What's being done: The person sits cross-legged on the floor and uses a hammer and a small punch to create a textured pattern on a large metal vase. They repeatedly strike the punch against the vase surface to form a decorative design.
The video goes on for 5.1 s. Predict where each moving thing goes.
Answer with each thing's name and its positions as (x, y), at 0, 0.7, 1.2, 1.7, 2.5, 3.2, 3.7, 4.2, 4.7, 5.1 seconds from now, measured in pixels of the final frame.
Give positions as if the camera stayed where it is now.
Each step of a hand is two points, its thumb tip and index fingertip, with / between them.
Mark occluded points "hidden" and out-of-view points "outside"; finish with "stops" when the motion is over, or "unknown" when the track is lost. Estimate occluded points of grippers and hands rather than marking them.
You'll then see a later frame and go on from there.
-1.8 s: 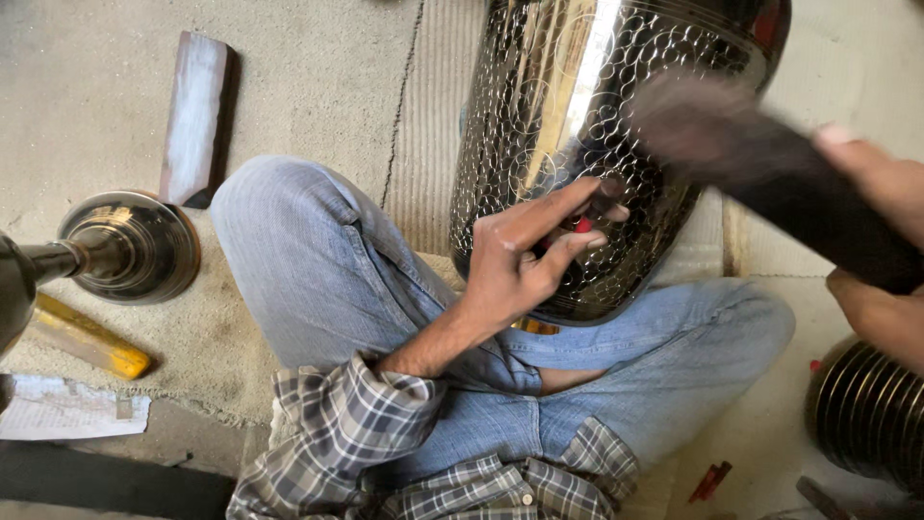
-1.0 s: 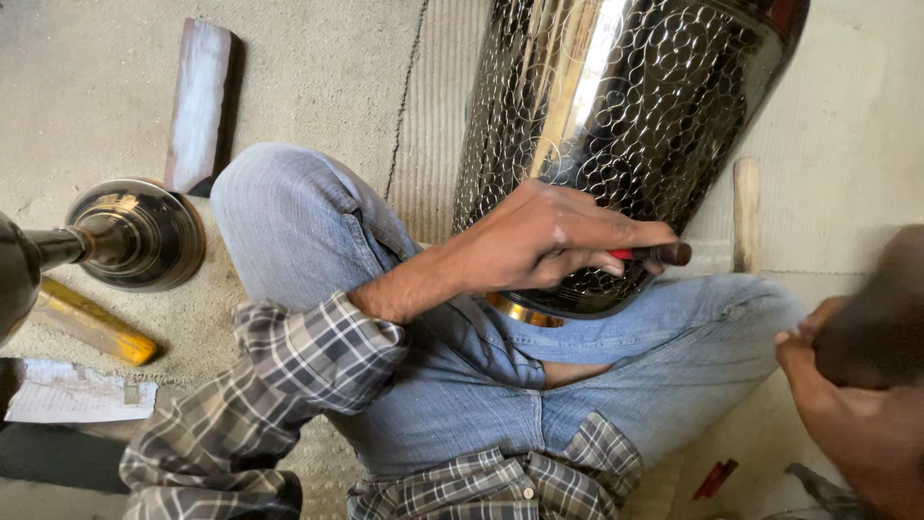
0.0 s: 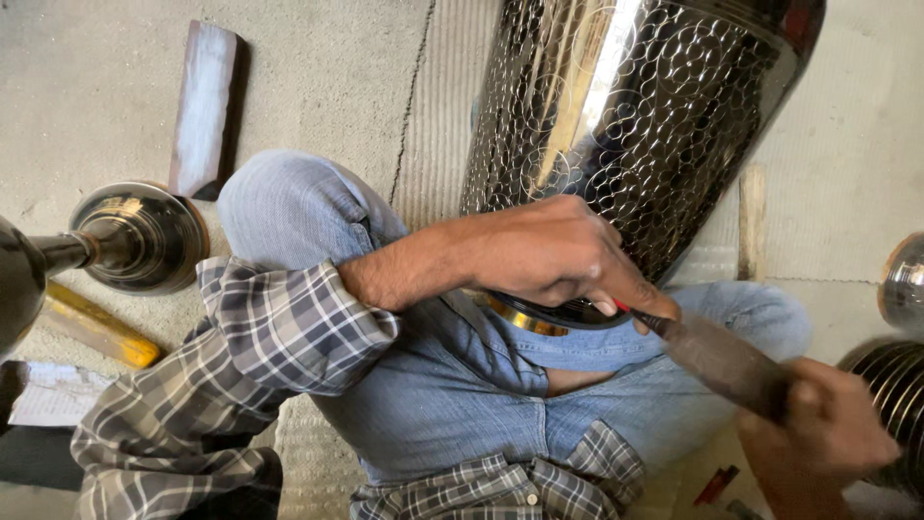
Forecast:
small metal punch with red band: (642, 315) (587, 206) (601, 217) (608, 229) (568, 227) (592, 234) (657, 276) (653, 320) (602, 232) (585, 239)
dark wooden mallet bar: (744, 373) (776, 326) (863, 359) (768, 241) (861, 106) (782, 197) (831, 307) (876, 438) (816, 278) (751, 233)
left hand: (619, 310)/(649, 304) (590, 238)/(594, 167) (597, 241)/(617, 184) (602, 246)/(624, 199) (577, 233)/(571, 187) (591, 247)/(596, 204) (618, 267)/(662, 258) (623, 314)/(664, 302) (596, 254)/(609, 206) (586, 244)/(599, 203)
right hand: (762, 383)/(805, 387) (681, 361)/(718, 360) (810, 348)/(816, 363) (821, 313)/(836, 261) (843, 240)/(801, 187) (855, 277)/(840, 186) (807, 353)/(844, 313) (785, 376)/(847, 353) (825, 338)/(870, 283) (841, 286)/(839, 232)

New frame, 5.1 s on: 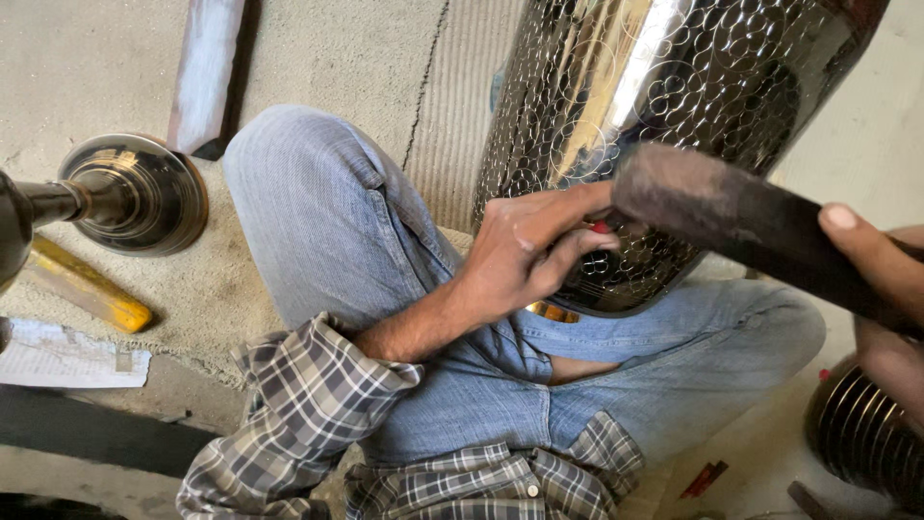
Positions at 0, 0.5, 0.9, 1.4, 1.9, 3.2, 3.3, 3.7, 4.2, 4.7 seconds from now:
small metal punch with red band: (603, 225) (578, 212) (559, 214) (554, 215) (600, 222) (642, 299) (638, 308) (667, 244) (640, 290) (635, 294)
dark wooden mallet bar: (765, 231) (755, 170) (726, 148) (779, 87) (787, 186) (736, 362) (811, 437) (793, 455) (786, 414) (797, 415)
left hand: (604, 230)/(621, 189) (586, 222)/(578, 177) (578, 229)/(549, 186) (579, 235)/(550, 195) (598, 242)/(602, 191) (610, 273)/(653, 282) (603, 277)/(656, 291) (649, 265)/(706, 228) (615, 273)/(659, 279) (616, 276)/(660, 287)
right hand: (853, 290)/(857, 236) (822, 227)/(791, 166) (847, 193)/(766, 138) (869, 209)/(798, 145) (850, 277)/(803, 200) (767, 388)/(792, 374) (752, 386)/(765, 399) (697, 401)/(731, 419) (675, 414)/(785, 427) (705, 408)/(800, 436)

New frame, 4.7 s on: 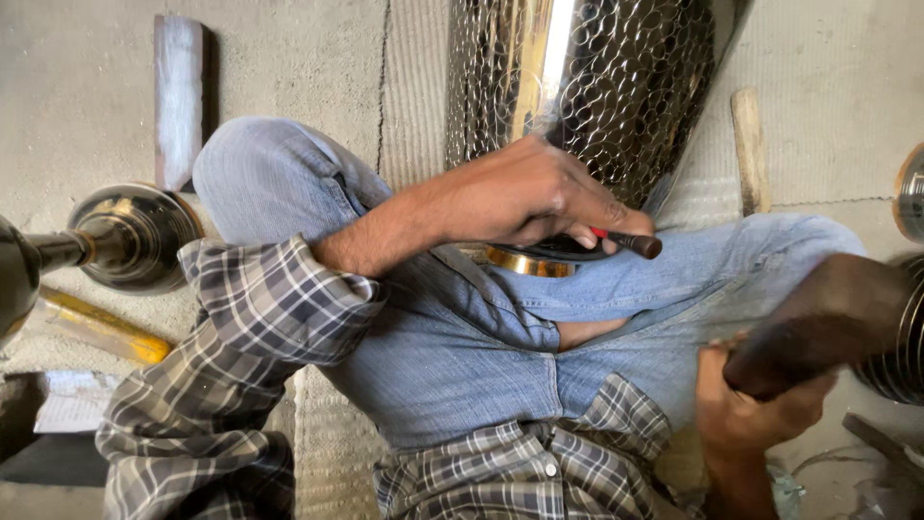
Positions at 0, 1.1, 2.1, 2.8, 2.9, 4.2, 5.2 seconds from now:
small metal punch with red band: (621, 238) (530, 175) (579, 210) (611, 220) (619, 235) (574, 195) (613, 228)
dark wooden mallet bar: (816, 329) (725, 130) (730, 236) (758, 288) (765, 302) (695, 213) (744, 263)
left hand: (599, 225)/(642, 225) (550, 190)/(520, 151) (566, 222)/(589, 192) (592, 222)/(635, 209) (588, 237)/(634, 223) (570, 199)/(585, 159) (591, 224)/(623, 205)
right hand: (724, 345)/(819, 347) (819, 227)/(827, 153) (784, 294)/(820, 229) (698, 334)/(796, 292) (708, 344)/(807, 319) (732, 299)/(754, 219) (750, 320)/(821, 253)

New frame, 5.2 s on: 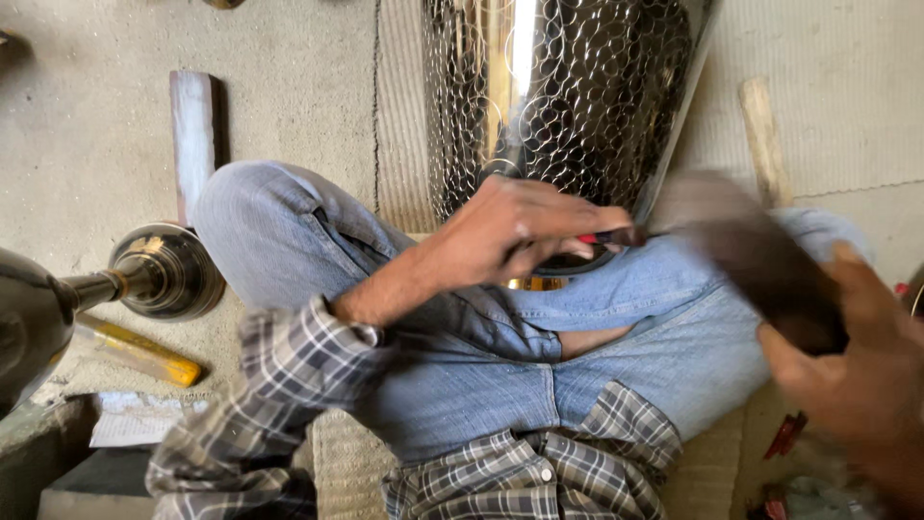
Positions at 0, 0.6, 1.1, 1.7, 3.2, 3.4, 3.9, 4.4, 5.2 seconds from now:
small metal punch with red band: (606, 237) (626, 264) (640, 220) (638, 264) (540, 218) (519, 214) (544, 207) (572, 200) (642, 261)
dark wooden mallet bar: (755, 264) (806, 353) (754, 308) (749, 329) (698, 174) (665, 192) (655, 212) (724, 217) (848, 371)
left hand: (583, 234)/(615, 213) (593, 258)/(637, 254) (622, 232)/(668, 210) (609, 264)/(658, 258) (552, 229)/(540, 196) (540, 217)/(512, 179) (527, 229)/(507, 200) (566, 215)/(582, 176) (618, 264)/(673, 258)
right hand: (767, 324)/(836, 251) (740, 357)/(763, 357) (723, 342)/(798, 317) (722, 352)/(786, 340) (775, 234)/(738, 137) (777, 234)/(733, 155) (784, 246)/(696, 192) (777, 289)/(797, 190) (751, 333)/(786, 340)

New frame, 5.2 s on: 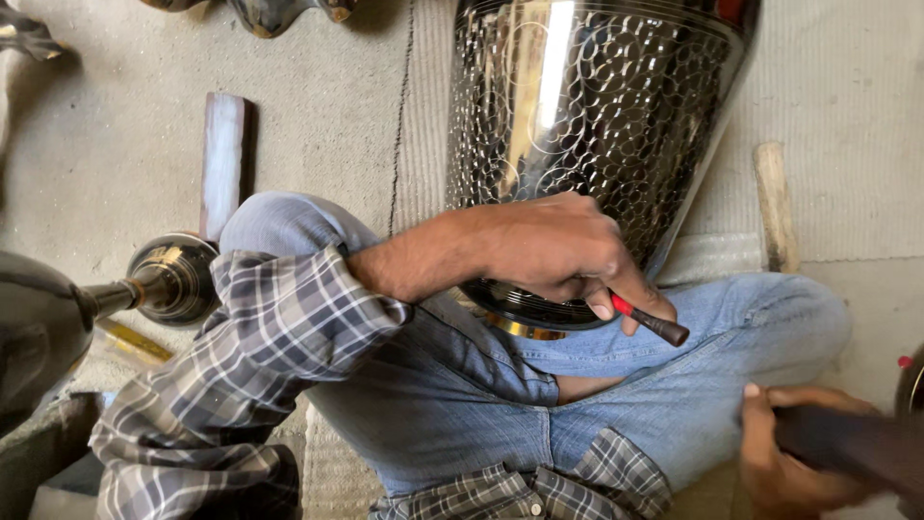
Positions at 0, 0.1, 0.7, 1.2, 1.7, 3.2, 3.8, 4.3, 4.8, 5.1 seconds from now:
small metal punch with red band: (645, 318) (645, 315) (611, 259) (561, 252) (515, 269) (649, 308) (651, 291) (646, 301) (620, 265) (555, 237)
dark wooden mallet bar: (845, 445) (738, 362) (741, 268) (689, 210) (639, 217) (774, 371) (761, 355) (858, 448) (748, 302) (715, 231)
left hand: (622, 317)/(676, 318) (617, 312)/(673, 311) (585, 255)/(616, 237) (566, 262)/(558, 232) (550, 271)/(528, 261) (615, 294)/(676, 304) (623, 287)/(684, 292) (606, 289)/(673, 302) (592, 259)/(631, 249) (561, 249)/(564, 210)
right hand: (750, 393)/(785, 405) (754, 384)/(771, 387) (793, 327)/(802, 250) (794, 271)/(760, 190) (776, 258)/(677, 209) (745, 381)/(764, 369) (731, 384)/(809, 372) (771, 405)/(796, 403) (784, 353)/(825, 296) (793, 302)/(804, 220)

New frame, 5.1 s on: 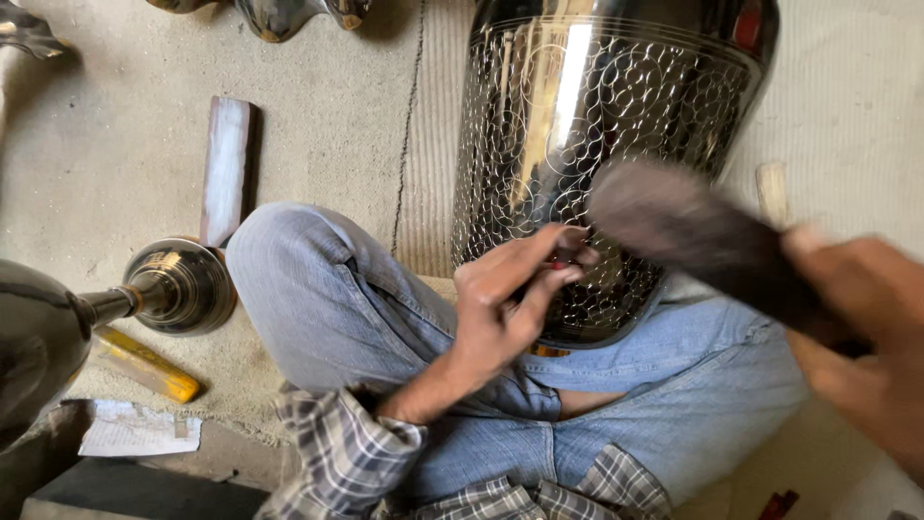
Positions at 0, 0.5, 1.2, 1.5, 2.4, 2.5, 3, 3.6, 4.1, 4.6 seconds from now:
small metal punch with red band: (563, 254) (479, 186) (382, 109) (389, 124) (396, 138) (396, 137) (408, 133) (402, 138) (195, 251) (214, 260)
dark wooden mallet bar: (722, 253) (649, 227) (736, 228) (696, 267) (712, 274) (712, 274) (712, 274) (712, 274) (712, 274) (693, 246)
large dark patterned metal vase: (609, 142) (609, 142) (609, 142) (582, 164) (572, 173) (572, 171) (570, 170) (556, 178) (544, 170) (544, 170)
left hand: (568, 265)/(573, 227) (535, 281)/(526, 274) (406, 101)/(375, 63) (419, 124)/(408, 82) (408, 145)/(414, 120) (403, 144)/(415, 114) (400, 155)/(417, 113) (395, 153)/(414, 118) (224, 241)/(192, 230) (227, 266)/(215, 245)
right hand: (794, 322)/(808, 242) (741, 257)/(632, 226) (681, 239)/(719, 180) (652, 258)/(662, 207) (700, 223)/(668, 204) (689, 211)/(646, 206) (688, 197)/(630, 187) (696, 193)/(642, 172) (636, 262)/(666, 226) (623, 279)/(646, 240)

